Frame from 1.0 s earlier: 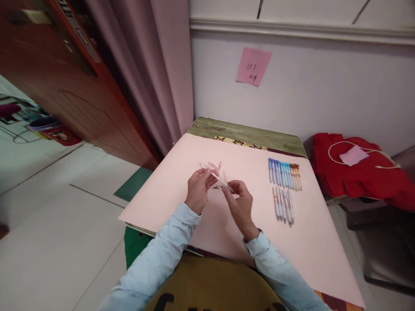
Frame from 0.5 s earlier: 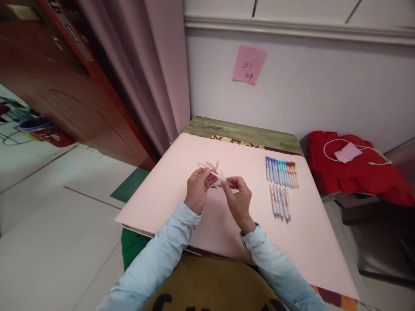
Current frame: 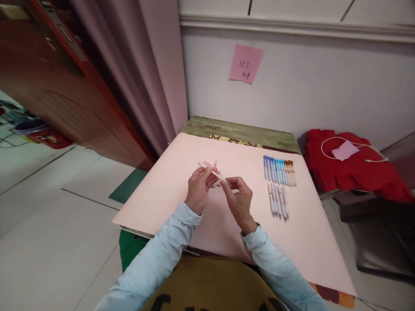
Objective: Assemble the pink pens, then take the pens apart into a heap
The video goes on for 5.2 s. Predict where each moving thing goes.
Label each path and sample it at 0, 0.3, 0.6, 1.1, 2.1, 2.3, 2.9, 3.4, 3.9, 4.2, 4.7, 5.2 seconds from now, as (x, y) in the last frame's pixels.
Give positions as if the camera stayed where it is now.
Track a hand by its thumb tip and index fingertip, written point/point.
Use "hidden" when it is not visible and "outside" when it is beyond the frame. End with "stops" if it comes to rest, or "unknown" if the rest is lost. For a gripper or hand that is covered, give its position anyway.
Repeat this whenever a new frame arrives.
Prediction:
pink pen: (214, 174) (218, 174) (219, 174) (228, 175) (237, 176) (239, 177) (251, 188) (271, 192) (268, 198) stops
left hand: (211, 167)/(210, 170) (214, 168)/(212, 170) (214, 167)/(210, 169) (223, 168)/(218, 169) (232, 171)/(227, 171) (233, 173)/(228, 172) (237, 185)/(231, 181) (230, 192)/(228, 192) (210, 190)/(209, 189) (193, 184)/(192, 183) (188, 188)/(186, 188) (191, 180)/(190, 180)
right hand: (224, 181)/(226, 184) (229, 179)/(225, 182) (227, 180)/(227, 186) (234, 180)/(228, 189) (233, 186)/(234, 189) (235, 186)/(232, 192) (247, 197)/(249, 201) (269, 201)/(271, 206) (261, 195)/(265, 201) (232, 185)/(232, 188) (210, 174)/(210, 175) (210, 174)/(208, 175)

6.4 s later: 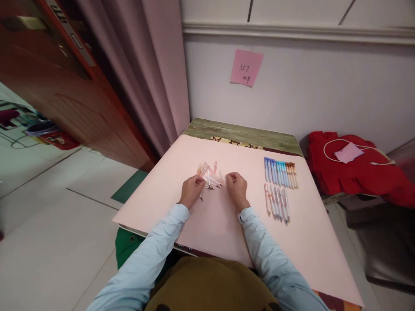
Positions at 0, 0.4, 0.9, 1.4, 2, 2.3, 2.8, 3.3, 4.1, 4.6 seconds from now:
pink pen lower barrel: hidden hidden hidden (221, 174) (233, 171) (225, 171) (224, 171) (219, 173) stops
white pen refill: hidden (207, 178) (210, 176) (207, 174) (206, 171) (207, 167) (201, 164) (200, 164) (204, 165) (204, 165)
left hand: (204, 182)/(204, 183) (203, 177)/(204, 179) (210, 181)/(209, 184) (209, 178)/(207, 178) (202, 179)/(204, 178) (207, 171)/(206, 174) (205, 164)/(203, 168) stops
right hand: (230, 176)/(228, 177) (223, 179)/(221, 178) (220, 179)/(218, 178) (225, 176)/(223, 174) (236, 172)/(234, 171) (230, 173)/(227, 172) (228, 174)/(225, 173) (224, 175)/(221, 174) stops

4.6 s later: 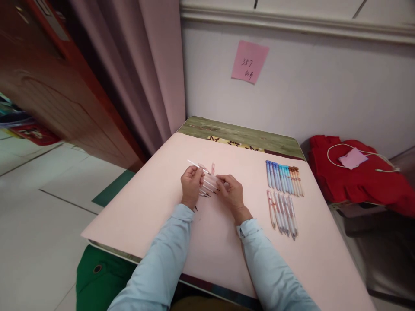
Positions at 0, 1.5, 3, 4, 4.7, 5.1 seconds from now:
pink pen lower barrel: (217, 179) (217, 179) (228, 176) (232, 175) (231, 173) (223, 175)
white pen refill: (200, 168) (198, 167) (227, 168) (233, 164) (231, 164) (220, 165)
pink pen upper barrel with clip: hidden hidden (195, 174) (195, 174) (198, 170) (202, 157)
left hand: (203, 168)/(201, 172) (203, 168)/(199, 172) (187, 165)/(187, 164) (182, 179)/(182, 178) (199, 175)/(199, 177) (205, 152)/(204, 155)
right hand: (219, 182)/(216, 179) (221, 180)/(218, 178) (229, 175)/(228, 173) (232, 177)/(231, 174) (231, 175)/(229, 174) (225, 176)/(223, 176)

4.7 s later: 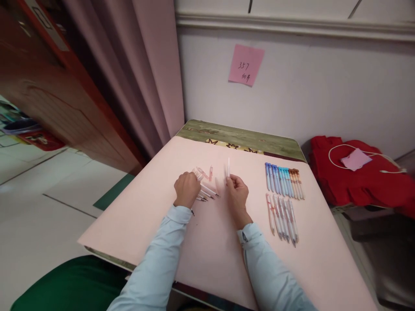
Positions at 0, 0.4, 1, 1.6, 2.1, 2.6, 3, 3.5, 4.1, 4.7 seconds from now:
pink pen lower barrel: (229, 176) (221, 179) stops
white pen refill: (228, 167) (218, 168) (212, 172) hidden hidden hidden hidden hidden hidden hidden
pink pen upper barrel with clip: (195, 174) (199, 160) (199, 161) (205, 164) stops
left hand: (197, 178)/(197, 181) (201, 156)/(201, 158) (200, 161)/(200, 162) (207, 164)/(205, 164) (207, 165)/(205, 165) (211, 166)/(210, 165) (209, 165)/(207, 165) (211, 165)/(210, 166) stops
right hand: (229, 178)/(227, 177) (223, 180)/(221, 179) (221, 184)/(218, 184) (222, 182)/(224, 178) (224, 179)/(226, 179) (227, 178)/(224, 184) (219, 181)/(223, 180) (219, 181)/(222, 183) (224, 180)/(221, 187) (219, 181)/(222, 181)

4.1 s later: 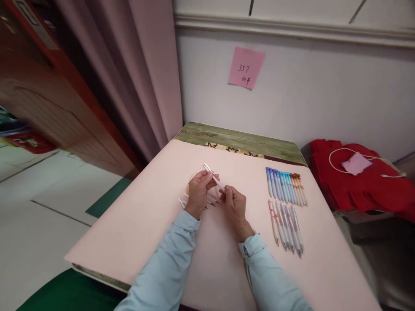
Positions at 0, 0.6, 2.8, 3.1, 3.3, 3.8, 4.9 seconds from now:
pink pen lower barrel: (220, 186) (220, 186) (270, 231) stops
pink pen upper barrel with clip: (209, 170) (207, 169) (266, 208) stops
pink pen lower barrel: hidden hidden (219, 193) (219, 193) (219, 193) (219, 193) (235, 176)
white pen refill: hidden hidden (188, 213) (188, 213) (188, 213) (190, 213) (239, 172)
left hand: (213, 173)/(212, 173) (213, 173)/(212, 173) (183, 183)/(181, 183) (177, 200)/(177, 200) (175, 204)/(181, 202) (181, 207)/(191, 207) (211, 174)/(211, 176)
right hand: (226, 187)/(222, 195) (220, 189)/(223, 188) (230, 188)/(227, 189) (228, 190)/(225, 191) (227, 189)/(226, 191) (228, 189)/(226, 191) (238, 181)/(235, 182)

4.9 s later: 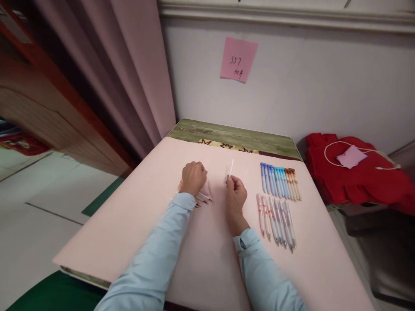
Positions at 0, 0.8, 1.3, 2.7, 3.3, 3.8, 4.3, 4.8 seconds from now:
pink pen lower barrel: (228, 174) (219, 182) (213, 188) (213, 187) (225, 183) (220, 183) (215, 186) (209, 185)
white pen refill: (231, 169) (235, 176) (222, 181) (210, 175) (224, 171) (218, 172) (210, 176) (201, 177)
pink pen upper barrel with clip: hidden hidden hidden hidden (184, 182) (181, 182) (168, 166) (185, 167)
left hand: (203, 172)/(203, 173) (209, 184)/(209, 187) (215, 192)/(215, 190) (181, 177)/(181, 176) (181, 185)/(178, 186) (179, 185)/(178, 186) (171, 169)/(169, 170) (190, 167)/(192, 169)
right hand: (230, 178)/(227, 179) (233, 178)/(230, 182) (225, 178)/(224, 182) (212, 188)/(214, 186) (224, 182)/(225, 182) (221, 186)/(221, 184) (214, 187)/(216, 186) (211, 189)/(211, 188)

